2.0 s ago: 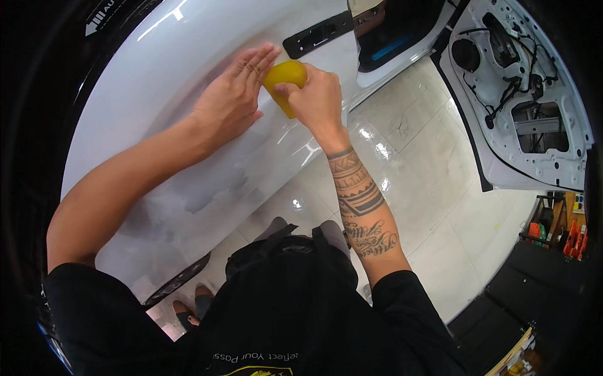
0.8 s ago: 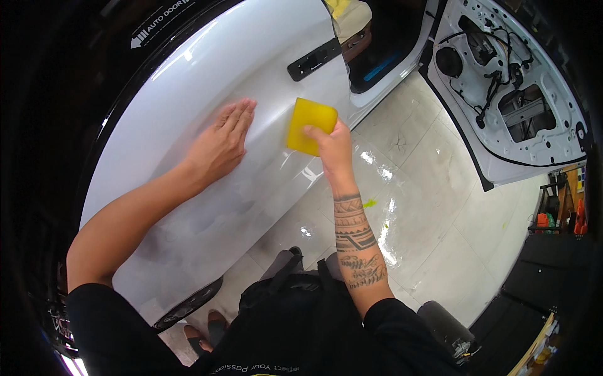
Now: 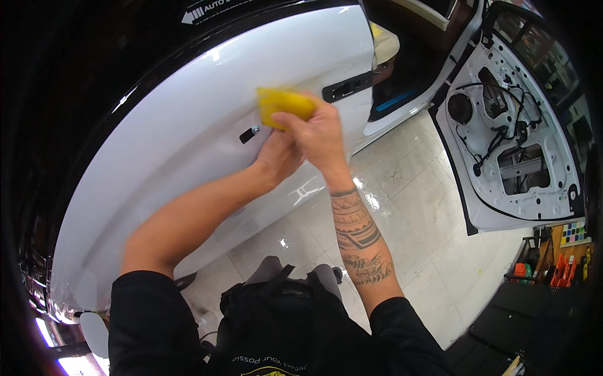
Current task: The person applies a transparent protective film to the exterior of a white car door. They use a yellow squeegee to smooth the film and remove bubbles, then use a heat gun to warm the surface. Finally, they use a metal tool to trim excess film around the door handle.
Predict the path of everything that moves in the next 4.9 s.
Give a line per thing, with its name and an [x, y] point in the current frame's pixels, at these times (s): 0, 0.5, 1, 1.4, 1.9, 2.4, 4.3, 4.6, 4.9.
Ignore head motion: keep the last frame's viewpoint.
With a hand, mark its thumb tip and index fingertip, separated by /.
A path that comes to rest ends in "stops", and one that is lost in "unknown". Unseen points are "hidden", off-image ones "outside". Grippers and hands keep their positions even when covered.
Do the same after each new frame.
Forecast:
yellow squeegee: [283, 106] [279, 110] [289, 114] [301, 116] [315, 112] [329, 100] [294, 108] [314, 103] [326, 101]
left hand: [300, 152]/[300, 130] [299, 151]/[306, 139] [288, 162]/[297, 151] [260, 166]/[276, 119] [283, 165]/[293, 116] [284, 162]/[298, 115] [291, 154]/[299, 138] [295, 149]/[305, 127] [299, 148]/[308, 120]
right hand: [275, 115]/[278, 103] [277, 113]/[286, 112] [284, 115]/[292, 113] [296, 115]/[303, 111] [311, 110]/[319, 108] [331, 108]/[338, 105] [289, 106]/[296, 104] [308, 96]/[316, 95] [322, 94]/[332, 93]

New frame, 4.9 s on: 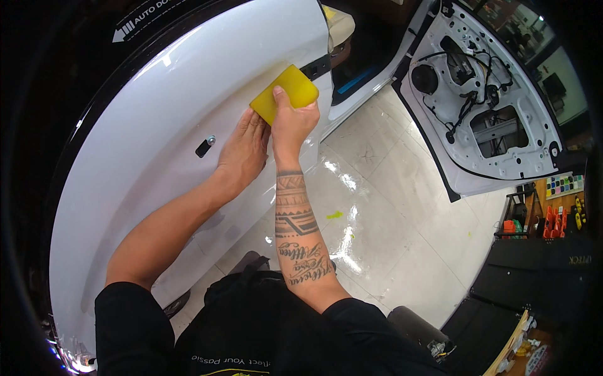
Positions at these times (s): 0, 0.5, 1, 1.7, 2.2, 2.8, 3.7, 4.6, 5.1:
yellow squeegee: [284, 94] [305, 93] [312, 83] [252, 118] [256, 112] [251, 109] [256, 118] [316, 134] [256, 115]
left hand: [263, 149]/[267, 117] [263, 151]/[270, 111] [264, 155]/[271, 111] [250, 125]/[265, 122] [251, 122]/[267, 116] [255, 126]/[276, 114] [231, 183]/[232, 135] unknown
right hand: [278, 87]/[289, 84] [302, 82]/[312, 77] [306, 72]/[315, 70] [242, 112]/[257, 99] [251, 114]/[263, 101] [247, 108]/[257, 98] [245, 118]/[250, 115] [311, 135]/[318, 124] [255, 116]/[263, 106]

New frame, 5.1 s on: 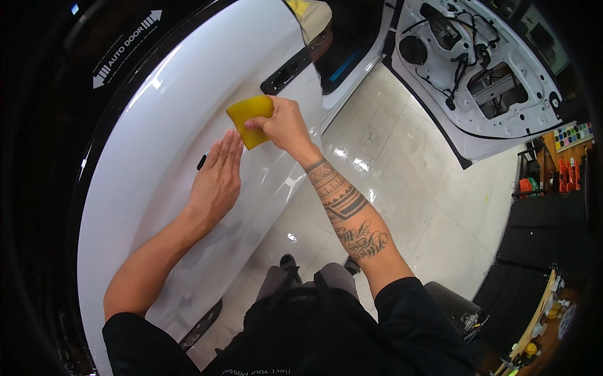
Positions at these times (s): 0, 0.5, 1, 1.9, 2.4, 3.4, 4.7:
yellow squeegee: [251, 118] [355, 69] [348, 332] [367, 318] [367, 318] [317, 305] [252, 134]
right hand: [247, 121]/[254, 110] [346, 73]/[353, 67] [397, 361]/[398, 348] [277, 105]/[275, 99] [271, 105]/[274, 100] [346, 272]/[361, 241] [245, 137]/[248, 124]

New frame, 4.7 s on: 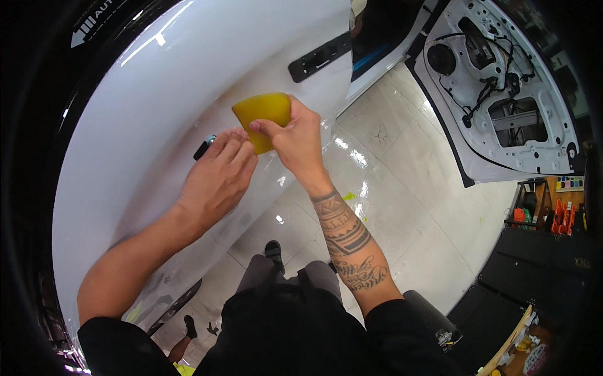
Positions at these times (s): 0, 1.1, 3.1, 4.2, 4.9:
yellow squeegee: [262, 118] [415, 78] [421, 324] stops
black and yellow heat gun with metal nozzle: hidden hidden hidden [373, 89] [365, 66]
left hand: [237, 169]/[241, 149] [266, 132]/[280, 90] [228, 102]/[249, 59] [263, 87]/[274, 63] [272, 70]/[270, 69]
right hand: [255, 122]/[260, 107] [404, 77]/[416, 71] unknown

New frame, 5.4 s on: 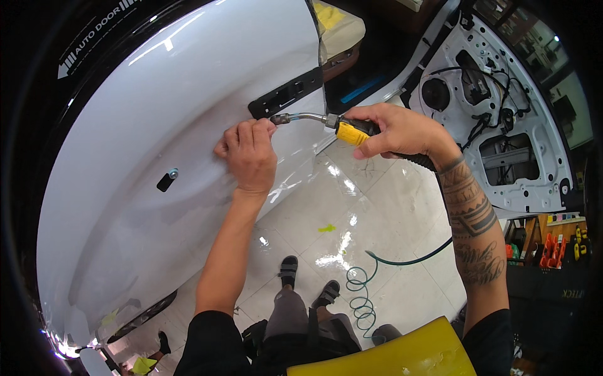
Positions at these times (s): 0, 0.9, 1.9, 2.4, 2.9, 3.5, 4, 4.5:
yellow squeegee: [391, 355] [391, 355] [391, 355] outside [223, 157] [188, 158] [194, 149] [211, 147]
black and yellow heat gun with metal nozzle: [354, 130] [377, 187] outside hidden hidden hidden hidden hidden
left hand: [270, 127]/[266, 126] [284, 162]/[287, 160] [240, 295]/[241, 278] [169, 277]/[172, 268] [140, 183]/[152, 167] [141, 184]/[158, 156] [153, 183]/[169, 157] [175, 190]/[181, 157]
right hand: [354, 157]/[349, 138] [371, 222]/[370, 187] [431, 373]/[433, 372] outside [189, 180]/[200, 162] [176, 162]/[185, 152] [182, 155]/[194, 144] [195, 149]/[206, 138]

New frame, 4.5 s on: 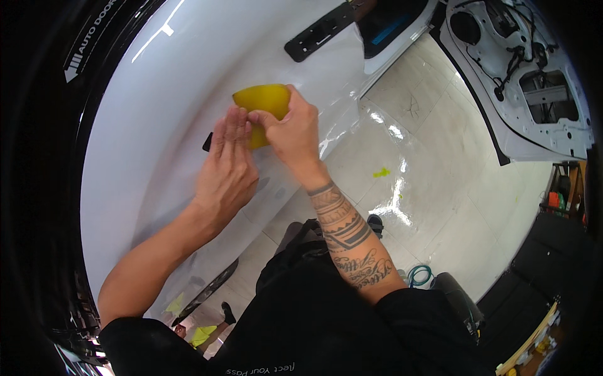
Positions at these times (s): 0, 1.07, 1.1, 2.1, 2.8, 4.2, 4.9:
yellow squeegee: [262, 111] [271, 98] [272, 96] [278, 103] [324, 62] [305, 82] [412, 100]
left hand: [242, 158]/[242, 123] [230, 167]/[240, 132] [231, 164]/[241, 130] [231, 158]/[241, 134] [237, 152]/[249, 124] [259, 159]/[258, 118] [247, 160]/[255, 123]
right hand: [256, 111]/[267, 99] [272, 100]/[287, 90] [275, 96]/[289, 85] [280, 97]/[289, 87] [299, 74]/[311, 63] [310, 104]/[277, 114] [407, 111]/[407, 104]

